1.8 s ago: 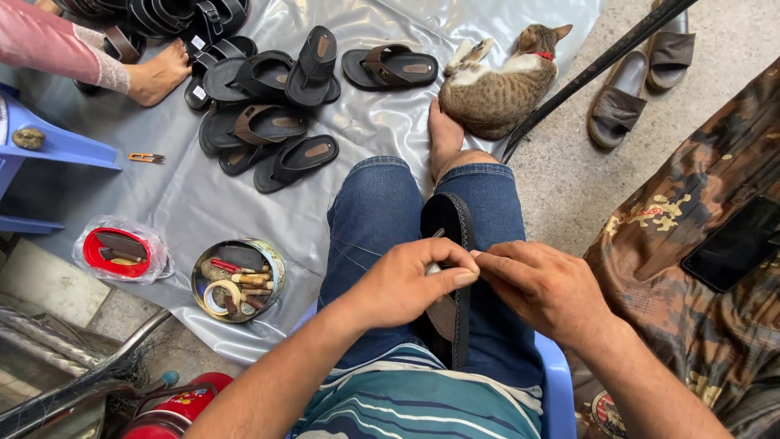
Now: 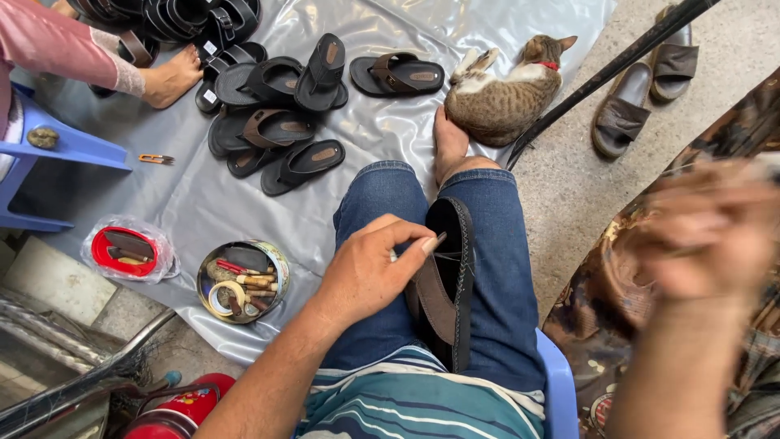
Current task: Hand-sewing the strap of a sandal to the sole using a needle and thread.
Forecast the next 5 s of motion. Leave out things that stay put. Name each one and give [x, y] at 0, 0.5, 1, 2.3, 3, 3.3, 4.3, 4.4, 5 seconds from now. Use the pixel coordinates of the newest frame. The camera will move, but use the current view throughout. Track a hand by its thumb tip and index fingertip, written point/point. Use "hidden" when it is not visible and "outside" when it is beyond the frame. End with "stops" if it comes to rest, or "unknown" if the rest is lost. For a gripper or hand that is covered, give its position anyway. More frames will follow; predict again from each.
wooden-handled sewing awl: hidden [494, 256] [518, 264] hidden hidden hidden hidden hidden hidden
thin white sewing thread: [448, 256] [444, 264] [467, 263] [444, 260] hidden hidden [450, 266] [454, 264] [456, 260]
left hand: [428, 245]/[435, 237] [409, 282]/[405, 282] [423, 294]/[433, 307] [412, 252]/[427, 240] [465, 271]/[461, 265] [463, 272]/[460, 266] [441, 276]/[441, 268] [446, 280]/[447, 262] [471, 272]/[478, 266]
right hand: [707, 201]/[712, 204] [487, 265]/[480, 240] [485, 265]/[482, 259] [503, 279]/[471, 258] [504, 278]/[478, 257] [493, 269]/[477, 259] [489, 273]/[472, 258] stops

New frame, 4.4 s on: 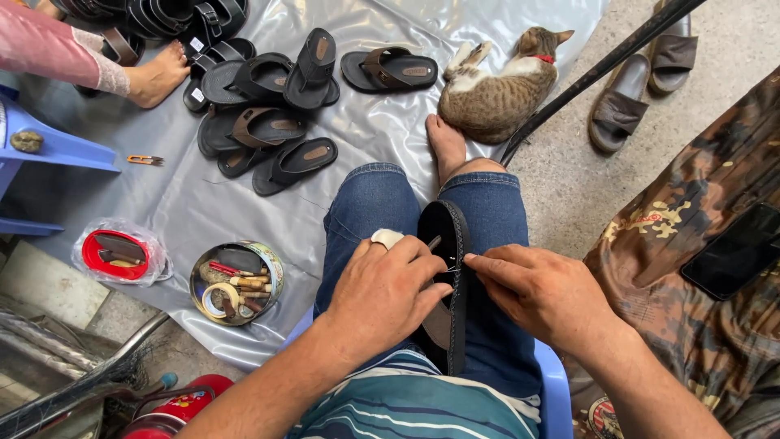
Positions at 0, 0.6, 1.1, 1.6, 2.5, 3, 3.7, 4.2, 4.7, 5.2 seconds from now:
black thong sandal with brown strap: [442, 288] [442, 294] [442, 289] [436, 291] [430, 289] [432, 290] [425, 304] [437, 293] [438, 294] [481, 161]
wooden-handled sewing awl: hidden hidden hidden [521, 278] [517, 264] [516, 257] [550, 240] [497, 275] [510, 261] [603, 142]
thin white sewing thread: [446, 270] [448, 266] [450, 264] [469, 270] [439, 259] [462, 260] [472, 258] [447, 267] [452, 262] [436, 296]
left hand: [438, 286]/[439, 268] [462, 281]/[470, 273] [443, 268]/[469, 242] [439, 277]/[463, 240] [419, 238]/[421, 234] [409, 279]/[397, 283] [335, 350]/[374, 360] [453, 291]/[432, 248] [438, 263]/[444, 247] [438, 323]/[452, 316]
right hand: [483, 277]/[465, 263] [484, 283]/[470, 267] [498, 285]/[470, 265] [489, 287]/[486, 263] [650, 188]/[671, 204] [523, 256]/[509, 217] [525, 242]/[531, 216] [470, 270]/[467, 262] [475, 263]/[475, 246] [542, 141]/[564, 100]

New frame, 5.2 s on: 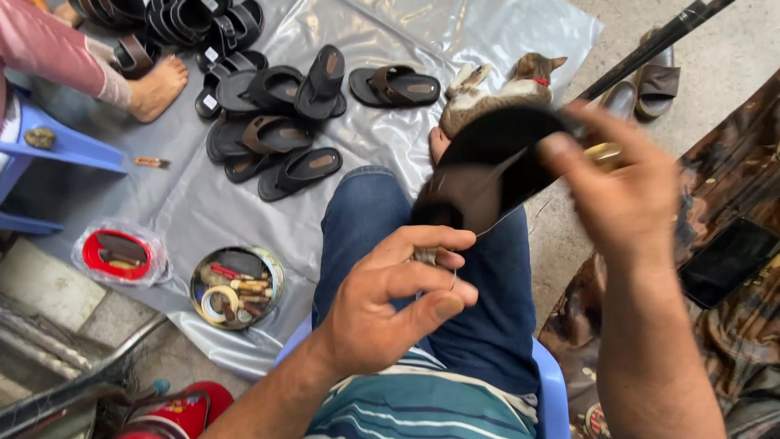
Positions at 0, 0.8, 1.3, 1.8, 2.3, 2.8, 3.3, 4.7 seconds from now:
black thong sandal with brown strap: [490, 168] [513, 88] [507, 77] [494, 93] [471, 318] [448, 295] [435, 288] [448, 289]
wooden-handled sewing awl: [600, 154] [527, 223] [525, 220] [546, 245] [508, 231] [475, 228] [469, 213] hidden
thin white sewing thread: [455, 278] [435, 206] [427, 174] [396, 247] [370, 310] [341, 282] [437, 274] hidden
left hand: [456, 301]/[469, 297] [355, 190]/[333, 199] [400, 190]/[391, 156] [474, 209]/[475, 211] [226, 329]/[238, 319] [15, 295]/[23, 311] [433, 303]/[433, 258] [460, 276]/[460, 268]
right hand: [546, 151]/[565, 117] [503, 188]/[518, 188] [500, 194]/[514, 191] [512, 219]/[529, 231] [491, 238]/[479, 219] [463, 227]/[463, 204] [441, 215]/[441, 196] [507, 281]/[482, 265]

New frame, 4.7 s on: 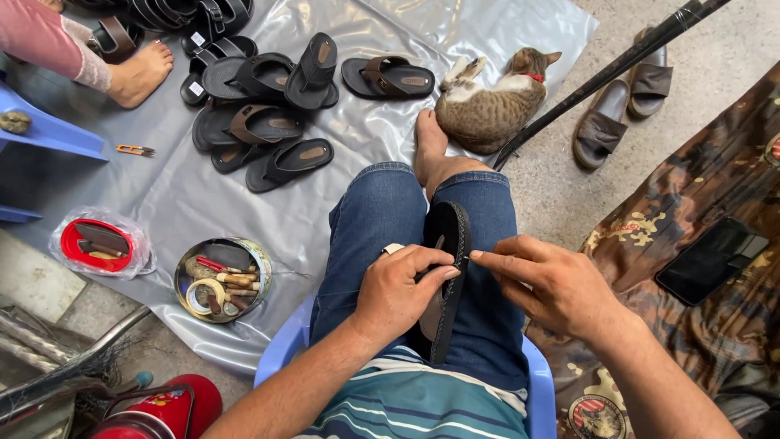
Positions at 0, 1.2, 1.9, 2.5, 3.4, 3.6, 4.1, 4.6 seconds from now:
black thong sandal with brown strap: [440, 283] [441, 281] [437, 282] [431, 280] [426, 285] stops
wooden-handled sewing awl: hidden hidden hidden hidden [504, 265] [499, 265] [458, 275] hidden
thin white sewing thread: hidden hidden [448, 263] [437, 258] [456, 275] [457, 278] [434, 267] [460, 258]
left hand: [453, 270]/[453, 261] [452, 269]/[456, 262] [437, 270]/[438, 265] [428, 252]/[438, 229] [430, 279]/[437, 242] [428, 278]/[433, 240] [419, 269]/[426, 241] [400, 261]/[392, 262]
right hand: [500, 275]/[476, 259] [488, 269]/[473, 261] [477, 269]/[466, 260] [476, 272]/[456, 254] [472, 267]/[472, 261] [479, 264]/[476, 274] [434, 271]/[432, 260] [678, 169]/[660, 166]

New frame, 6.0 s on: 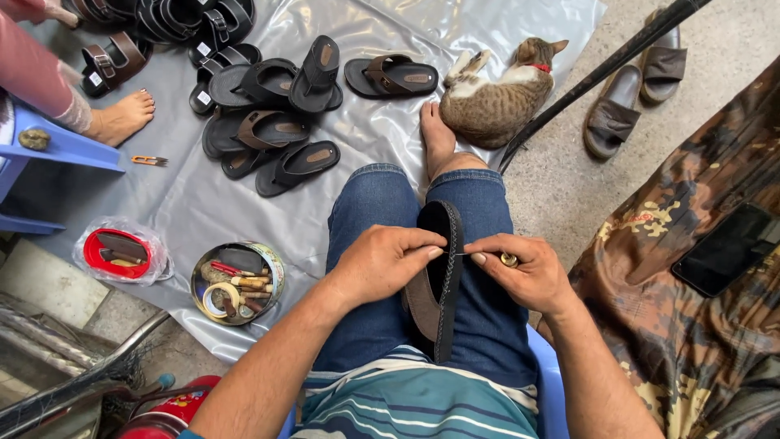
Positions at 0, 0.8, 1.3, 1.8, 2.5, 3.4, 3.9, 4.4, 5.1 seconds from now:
wooden-handled sewing awl: [508, 259] hidden hidden hidden hidden hidden [511, 258] [464, 272] [490, 263]
thin white sewing thread: [453, 252] [392, 240] [345, 227] [341, 230] [338, 229] [340, 227] [462, 254] [442, 264] [468, 251]
left hand: [442, 251]/[449, 241] [320, 208]/[319, 195] [453, 263]/[449, 255] [460, 263]/[456, 257] [453, 263]/[454, 257] [442, 256]/[465, 236] [437, 259]/[458, 230] [429, 268]/[439, 227] [420, 264]/[421, 260]
right hand: [475, 256]/[468, 250] [496, 273]/[466, 248] [495, 265]/[465, 252] [497, 274]/[467, 254] [483, 267]/[470, 255] [497, 280]/[469, 254] [476, 261]/[474, 245] [448, 269]/[440, 256] [534, 245]/[525, 211]

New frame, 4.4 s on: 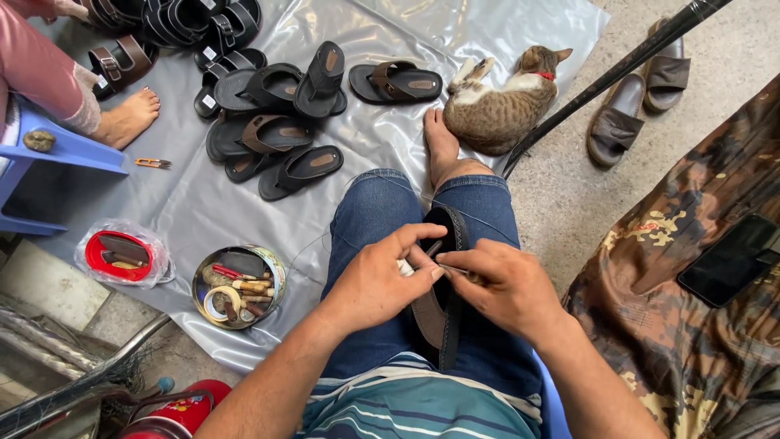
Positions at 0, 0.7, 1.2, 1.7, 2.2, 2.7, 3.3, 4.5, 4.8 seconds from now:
wooden-handled sewing awl: [468, 276] [494, 266] [512, 260] [516, 258] [508, 266] hidden hidden hidden hidden
thin white sewing thread: [446, 267] [472, 254] [467, 253] [467, 253] [449, 247] [429, 240] [362, 233] [358, 230] [452, 257]
left hand: [433, 272]/[443, 230] [424, 268]/[425, 263] [432, 301]/[440, 309] [453, 263]/[451, 244] [468, 282]/[468, 261] [383, 227]/[385, 213] [456, 260]/[458, 253] [448, 284]/[446, 282] [448, 252]/[455, 228]
right hand: [452, 272]/[444, 259] [538, 248]/[530, 214] [479, 256]/[477, 253] [481, 256]/[477, 250] [476, 268]/[475, 262] [490, 263]/[471, 247] [503, 264]/[475, 247] [494, 263]/[478, 250] [491, 262]/[474, 246]

